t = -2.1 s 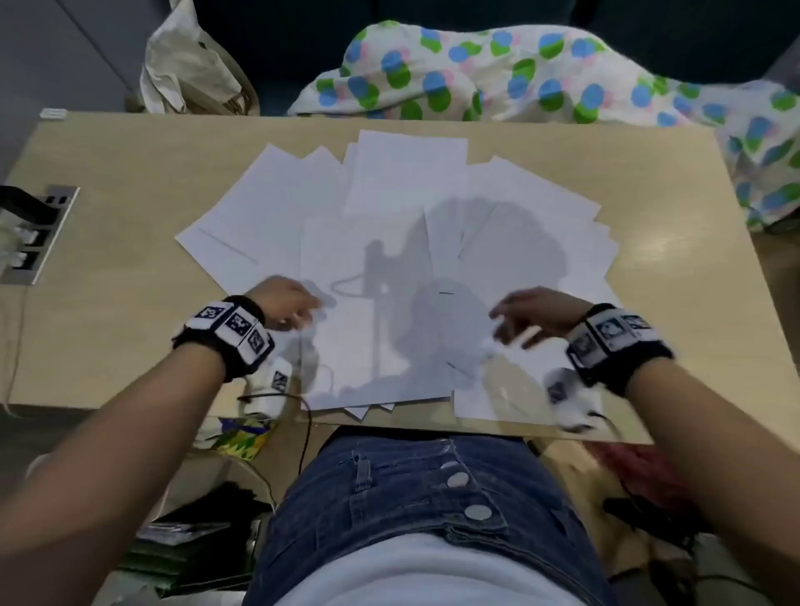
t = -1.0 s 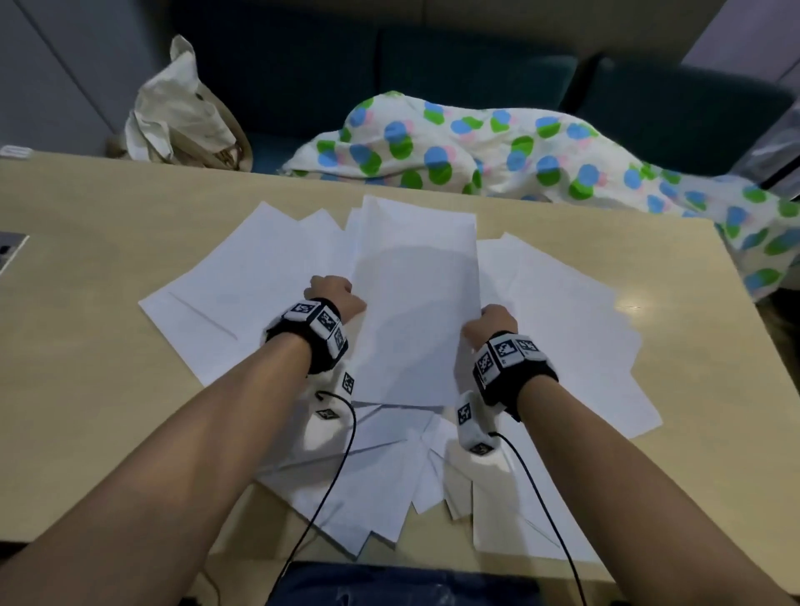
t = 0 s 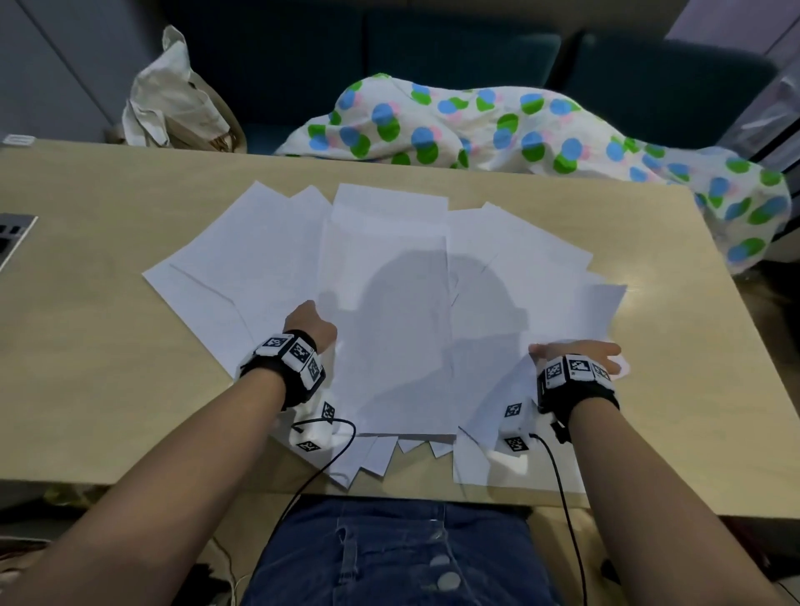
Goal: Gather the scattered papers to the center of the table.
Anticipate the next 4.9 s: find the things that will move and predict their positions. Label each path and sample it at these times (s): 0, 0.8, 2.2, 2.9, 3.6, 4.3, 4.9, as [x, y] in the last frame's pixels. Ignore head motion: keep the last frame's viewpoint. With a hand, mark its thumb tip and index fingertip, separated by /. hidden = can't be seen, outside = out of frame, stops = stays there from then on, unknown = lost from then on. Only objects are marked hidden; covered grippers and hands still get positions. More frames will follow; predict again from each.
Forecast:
stack of white paper: [390, 327] [388, 345] [378, 345] [386, 349] [388, 348] [387, 346] [388, 319]
white paper sheet: [519, 400] [547, 402] [528, 216] [388, 356] hidden hidden hidden
few white paper sheets: [525, 300] [525, 300] [525, 300] [525, 300] [525, 300] [532, 335] [541, 230]
left hand: [321, 332]/[313, 317] [311, 346]/[314, 349] [325, 349]/[321, 338] [337, 352]/[326, 339] [334, 349]/[309, 329] [333, 350]/[317, 340] [319, 318]/[315, 298]
right hand: [542, 341]/[590, 325] [595, 383]/[595, 383] [605, 227]/[591, 215] [438, 336]/[468, 304] [493, 302]/[498, 305] [571, 354]/[608, 338] [611, 212]/[596, 193]

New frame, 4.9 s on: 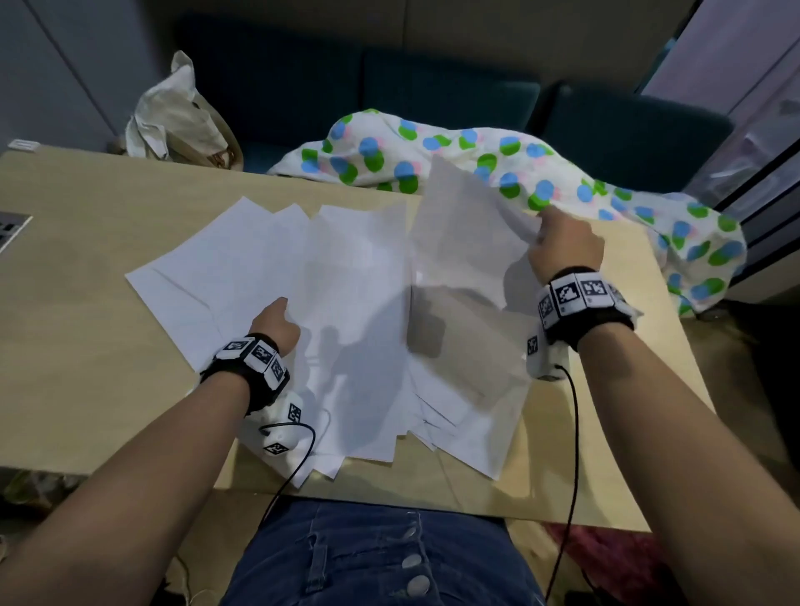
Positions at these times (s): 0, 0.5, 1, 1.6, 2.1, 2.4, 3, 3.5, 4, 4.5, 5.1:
stack of white paper: [352, 331] [340, 313] [348, 346] [349, 361] [351, 340] [350, 342] [350, 336] [349, 341] [348, 334] [348, 340] [340, 333]
few white paper sheets: [481, 256] [437, 188] [402, 252] [365, 322] [361, 332] hidden hidden hidden hidden hidden hidden
few white paper sheets: [481, 387] [481, 387] [481, 387] [481, 387] [481, 387] [481, 387] [480, 328] [465, 326] [488, 345] [469, 342] [467, 181]
left hand: [287, 326]/[286, 307] [275, 294]/[283, 276] [306, 316]/[308, 294] [303, 359]/[308, 346] [296, 319]/[291, 328] [295, 345]/[277, 334] [297, 347]/[287, 342] [296, 349]/[283, 342] [291, 346]/[281, 339] [292, 350]/[282, 342] [277, 331]/[276, 318]
right hand: [549, 245]/[539, 228] [518, 139]/[507, 135] [472, 197]/[461, 181] [439, 306]/[460, 286] [432, 352]/[431, 351] [454, 341]/[483, 328] [498, 358]/[498, 359] [462, 336]/[463, 338] [509, 375]/[503, 379] [490, 352]/[497, 350] [532, 214]/[534, 206]

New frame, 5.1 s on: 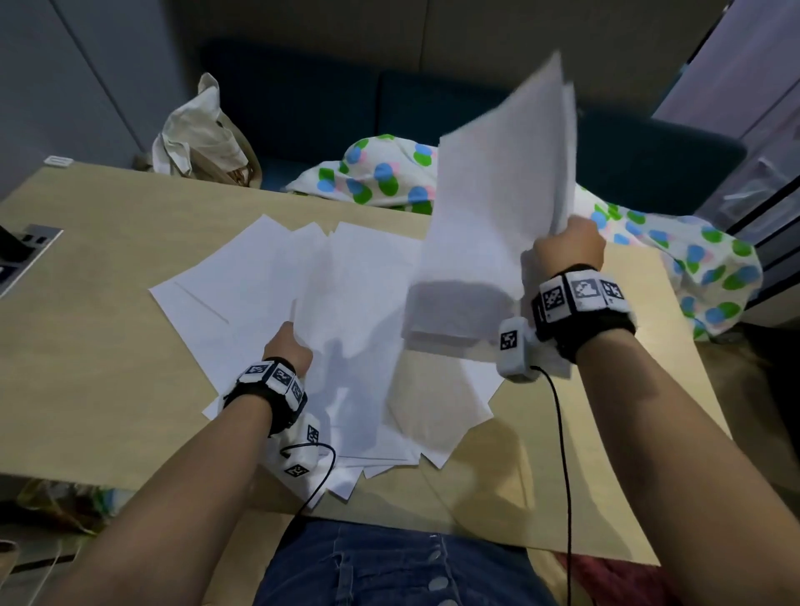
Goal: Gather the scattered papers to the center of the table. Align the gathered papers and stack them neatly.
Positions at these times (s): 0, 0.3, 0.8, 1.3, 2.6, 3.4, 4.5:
stack of white paper: [356, 352] [363, 356] [367, 369] [365, 368] [222, 350] [229, 340] [239, 322]
few white paper sheets: [494, 219] [413, 336] hidden hidden hidden hidden hidden
fanned white paper sheets: [231, 297] [231, 297] [231, 297] [231, 297] [188, 327] [205, 323] [218, 301]
left hand: [295, 349]/[294, 337] [299, 356]/[299, 347] [319, 379]/[309, 368] [312, 378]/[304, 359] [150, 367]/[153, 352] [152, 358]/[146, 340] [167, 337]/[169, 308]
right hand: [551, 244]/[553, 235] [456, 354]/[465, 349] [429, 352]/[447, 346] [486, 343]/[478, 353] [327, 303]/[344, 269] [406, 312]/[421, 307] [401, 220]/[396, 219]

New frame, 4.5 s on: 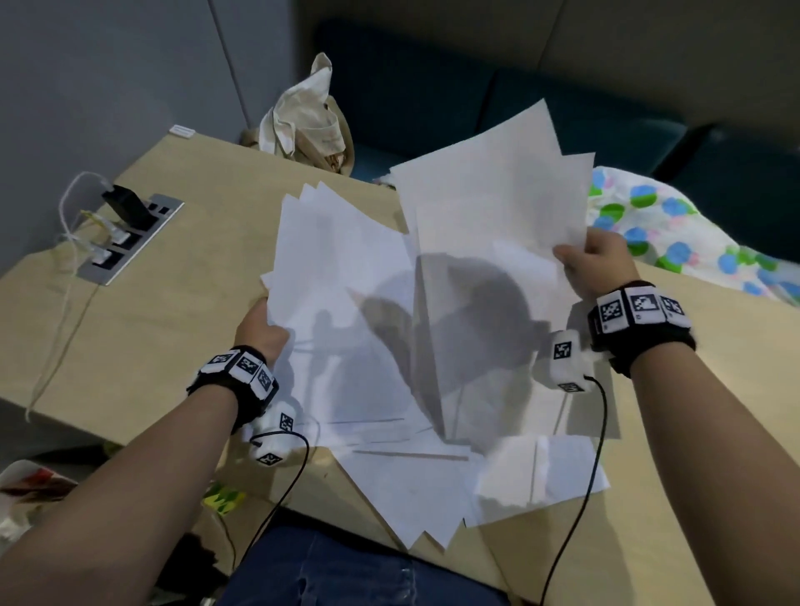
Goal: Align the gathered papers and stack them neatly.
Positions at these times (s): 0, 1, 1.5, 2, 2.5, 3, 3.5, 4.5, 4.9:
stack of white paper: [350, 327] [388, 387] [398, 390] [374, 376] [371, 375] [376, 360] [332, 350] [306, 357] [349, 348]
left hand: [283, 334]/[285, 302] [344, 381]/[339, 365] [353, 385]/[339, 362] [308, 373]/[303, 348] [302, 373]/[310, 355] [308, 354]/[312, 332] [276, 368]/[266, 350] [278, 373]/[278, 344] [285, 354]/[286, 337]
right hand: [554, 250]/[547, 247] [419, 365]/[474, 345] [456, 400]/[471, 379] [495, 395]/[521, 406] [563, 358]/[550, 370] [672, 268]/[662, 233] [544, 268]/[536, 271] [465, 351]/[479, 347] [570, 300]/[556, 291]

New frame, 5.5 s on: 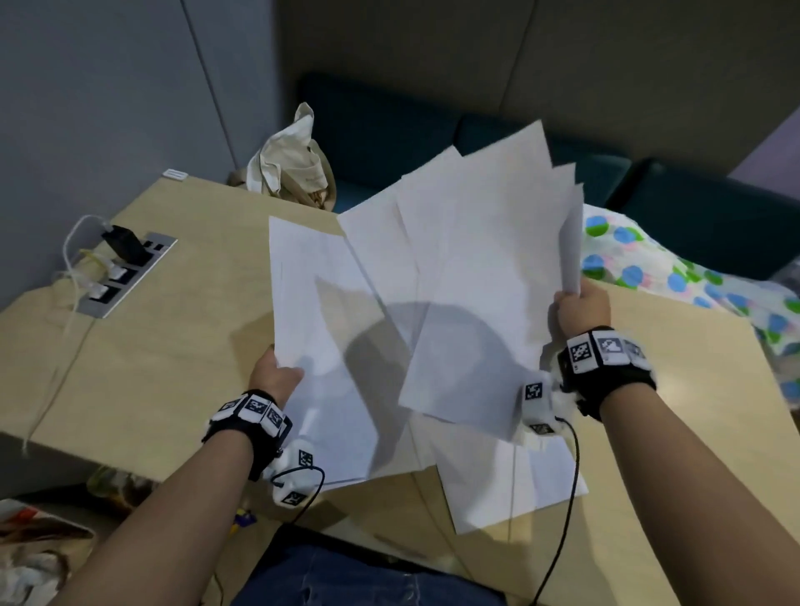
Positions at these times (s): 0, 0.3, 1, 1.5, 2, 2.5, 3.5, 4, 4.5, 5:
stack of white paper: [344, 362] [374, 394] [370, 406] [366, 405] [365, 406] [358, 369] [430, 404] [419, 398] [464, 236] [466, 267]
white paper sheet: [510, 462] [510, 462] [510, 462] [510, 462] [510, 462] [481, 415] hidden hidden hidden hidden
left hand: [298, 373]/[298, 348] [294, 376]/[288, 377] [291, 383]/[296, 385] [320, 371]/[307, 377] [315, 396]/[307, 376] [301, 381]/[301, 356] [374, 385]/[361, 370] [386, 383]/[376, 382] [401, 294]/[364, 294] [424, 274]/[375, 258]
right hand: [566, 294]/[558, 289] [464, 390]/[461, 390] [457, 352]/[467, 341] [425, 379]/[465, 357] [441, 382]/[479, 360] [478, 412]/[527, 411] [477, 416]/[479, 410] [478, 404]/[472, 383] [510, 328]/[518, 312] [531, 294]/[559, 261]

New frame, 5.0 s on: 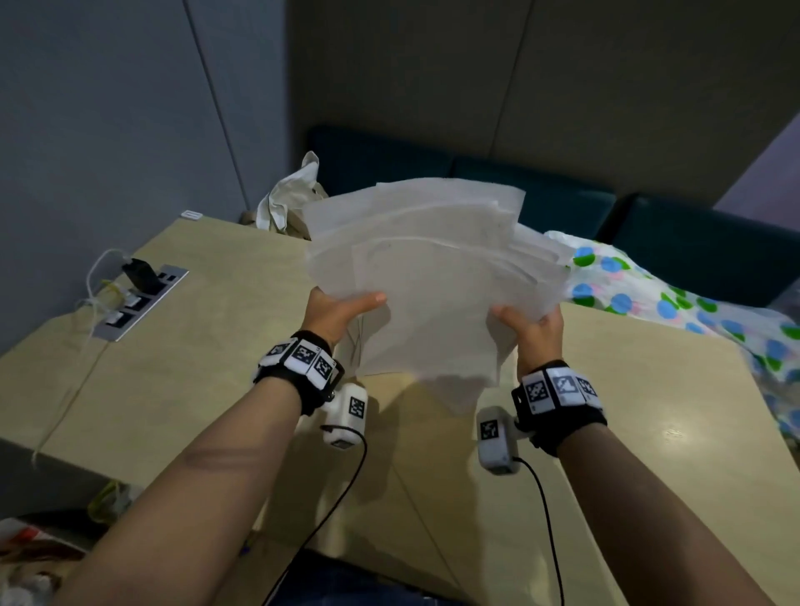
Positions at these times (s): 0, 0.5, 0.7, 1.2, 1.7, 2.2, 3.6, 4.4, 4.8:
stack of white paper: [435, 287] [423, 286] [416, 287] [407, 299] [408, 310] [408, 303] [362, 385] [372, 360] [378, 362]
white paper sheet: hidden hidden hidden hidden hidden hidden [463, 301] [467, 362] [462, 368]
left hand: [393, 292]/[356, 282] [380, 292]/[370, 275] [383, 289]/[372, 276] [382, 290]/[372, 267] [379, 296]/[376, 276] [379, 303]/[377, 288] [320, 348]/[301, 349] [334, 324]/[315, 332] [337, 323]/[319, 323]
right hand: [494, 311]/[520, 282] [516, 228]/[553, 149] [464, 242]/[451, 144] [431, 253]/[421, 214] [446, 249]/[434, 248] [448, 248]/[447, 244] [450, 359]/[452, 336] [482, 383]/[473, 384] [470, 395]/[480, 380]

